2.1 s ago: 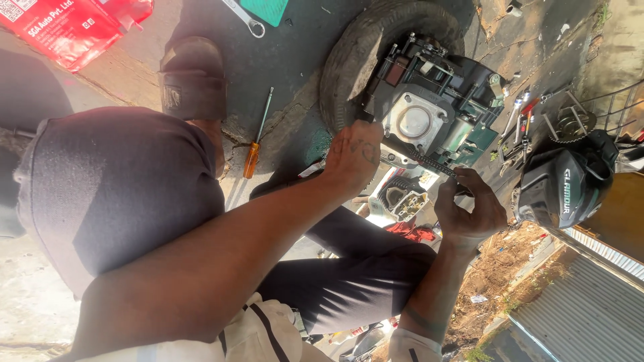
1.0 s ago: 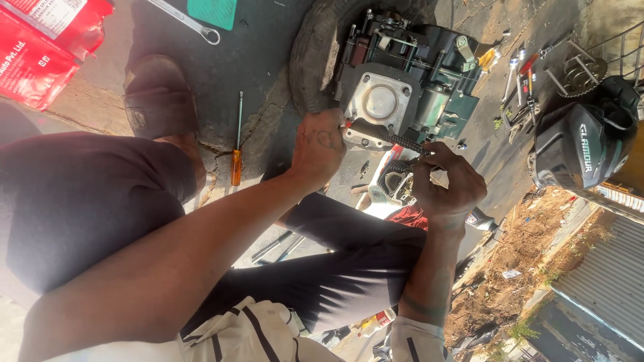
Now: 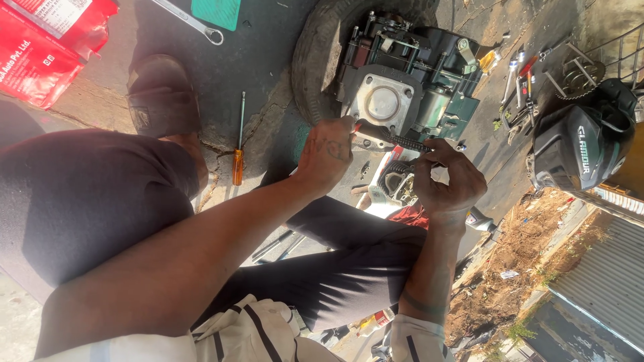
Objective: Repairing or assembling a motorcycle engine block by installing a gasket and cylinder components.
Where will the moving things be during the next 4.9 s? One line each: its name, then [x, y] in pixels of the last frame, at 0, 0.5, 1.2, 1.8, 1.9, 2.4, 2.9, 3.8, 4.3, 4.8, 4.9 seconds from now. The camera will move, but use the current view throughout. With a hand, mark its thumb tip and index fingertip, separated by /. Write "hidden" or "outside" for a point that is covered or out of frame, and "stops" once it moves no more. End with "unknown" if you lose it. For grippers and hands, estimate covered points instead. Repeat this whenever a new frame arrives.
black timing chain: [408, 143] [408, 144] [402, 138] [403, 137] [402, 138] [401, 138] [398, 134] [395, 138] [395, 139] [353, 124] [348, 125]
left hand: [347, 140]/[347, 137] [348, 139]/[349, 130] [353, 139]/[356, 131] [348, 130]/[351, 120] [350, 124]/[353, 118] [353, 125]/[355, 118] [349, 125]/[352, 119] [357, 115]/[351, 117] [354, 110]/[339, 121] [350, 133]/[350, 115] [347, 126]/[349, 112]
right hand: [431, 151]/[431, 155] [430, 153]/[428, 156] [424, 151]/[425, 153] [427, 147]/[426, 150] [425, 148]/[424, 151] [423, 147]/[423, 151] [418, 150]/[419, 152] [415, 149]/[415, 153] [418, 150]/[419, 150] [364, 130]/[366, 125] [354, 133]/[356, 124]

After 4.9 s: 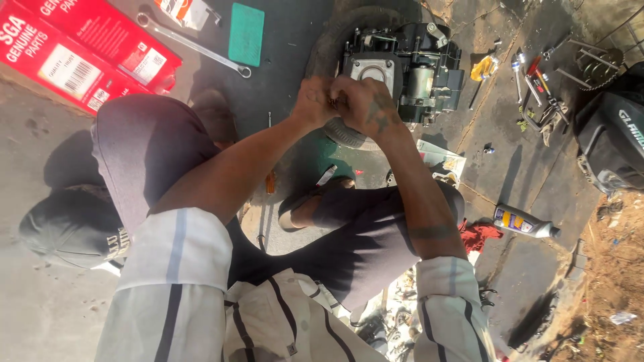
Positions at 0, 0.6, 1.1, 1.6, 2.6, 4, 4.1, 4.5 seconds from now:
round metal flywheel: hidden hidden [473, 197] [473, 197] [473, 197] [435, 175] [433, 173] [415, 160]
left hand: [343, 108]/[341, 96] [336, 110]/[334, 96] [323, 104]/[322, 90] [327, 111]/[317, 92] [330, 111]/[325, 98] [335, 111]/[325, 100] stops
right hand: [340, 101]/[337, 90] [382, 107]/[378, 88] [359, 131]/[353, 124] [352, 131]/[353, 114] [370, 142]/[369, 138] [341, 128]/[393, 128] stops

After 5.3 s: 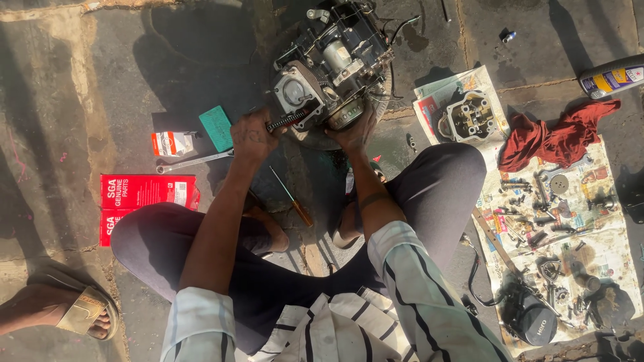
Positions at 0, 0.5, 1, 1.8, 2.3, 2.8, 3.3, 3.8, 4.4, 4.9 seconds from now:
black timing chain: [288, 120] [285, 120] [288, 119] [292, 117] [294, 108] [289, 104] [285, 106] [280, 107] stops
left hand: [287, 129]/[269, 128] [286, 130]/[267, 130] [284, 128]/[271, 129] [289, 131]/[274, 131] [292, 127]/[283, 119] [289, 122]/[277, 114] [286, 121]/[274, 112] [280, 121]/[266, 105] [283, 121]/[275, 112] [274, 125]/[263, 112]
right hand: [324, 130]/[367, 96] [328, 129]/[370, 96] [326, 128]/[368, 95] [327, 110]/[329, 85] [385, 100]/[378, 44] [579, 179]/[597, 161] [385, 121]/[385, 117] [298, 106]/[290, 97] [290, 111]/[284, 106] [290, 110]/[283, 105]

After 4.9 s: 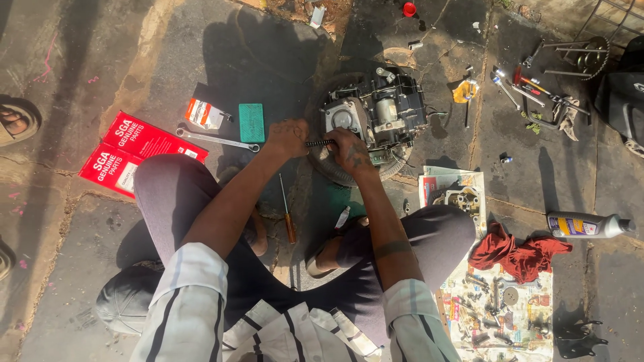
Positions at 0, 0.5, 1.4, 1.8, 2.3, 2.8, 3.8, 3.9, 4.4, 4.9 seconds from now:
black timing chain: [319, 143] [324, 142] [328, 149] [335, 152] [335, 154] [339, 153] hidden hidden [308, 160] [304, 162]
left hand: [305, 151]/[300, 136] [313, 154]/[298, 137] [327, 158]/[322, 149] [331, 161]/[327, 145] [326, 164]/[324, 147] [331, 163]/[323, 145] [320, 167]/[313, 153] [317, 165]/[316, 156] [311, 168]/[304, 167] [306, 168]/[299, 168]
right hand: [329, 145]/[325, 138] [348, 139]/[344, 132] [340, 145]/[337, 135] [243, 79]/[240, 67] [206, 18]/[204, 3] [360, 132]/[360, 123] [403, 122]/[352, 121] [363, 136]/[339, 130] [318, 168]/[318, 170] [311, 167]/[310, 161]

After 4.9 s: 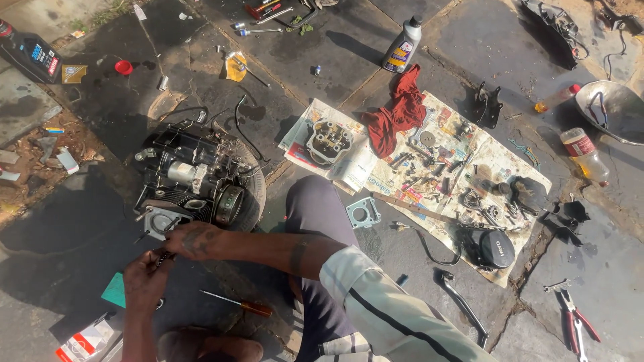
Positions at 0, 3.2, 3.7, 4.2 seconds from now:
black timing chain: [164, 256] [164, 228] [147, 184] [174, 183]
left hand: [169, 260]/[164, 267] [148, 247]/[147, 251] [148, 189]/[142, 193] [174, 192]/[167, 194]

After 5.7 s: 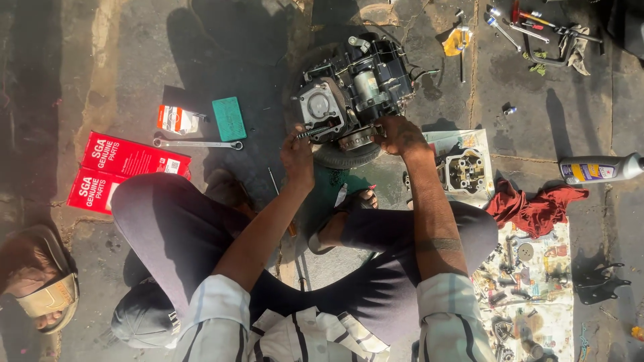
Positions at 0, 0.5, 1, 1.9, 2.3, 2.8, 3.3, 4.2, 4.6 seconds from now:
black timing chain: [315, 132] [314, 124] [309, 120] stops
left hand: [304, 131]/[297, 132] [301, 126]/[298, 120] [297, 123]/[301, 128] [297, 121]/[296, 127] [298, 121]/[298, 127] [297, 120]/[296, 128] stops
right hand: [372, 139]/[376, 125] [372, 143]/[374, 126] [370, 146]/[384, 135] [337, 141]/[379, 119] [338, 142]/[379, 120] [337, 142]/[385, 121] [333, 144]/[380, 120] [339, 143]/[382, 119] [338, 143]/[382, 118]

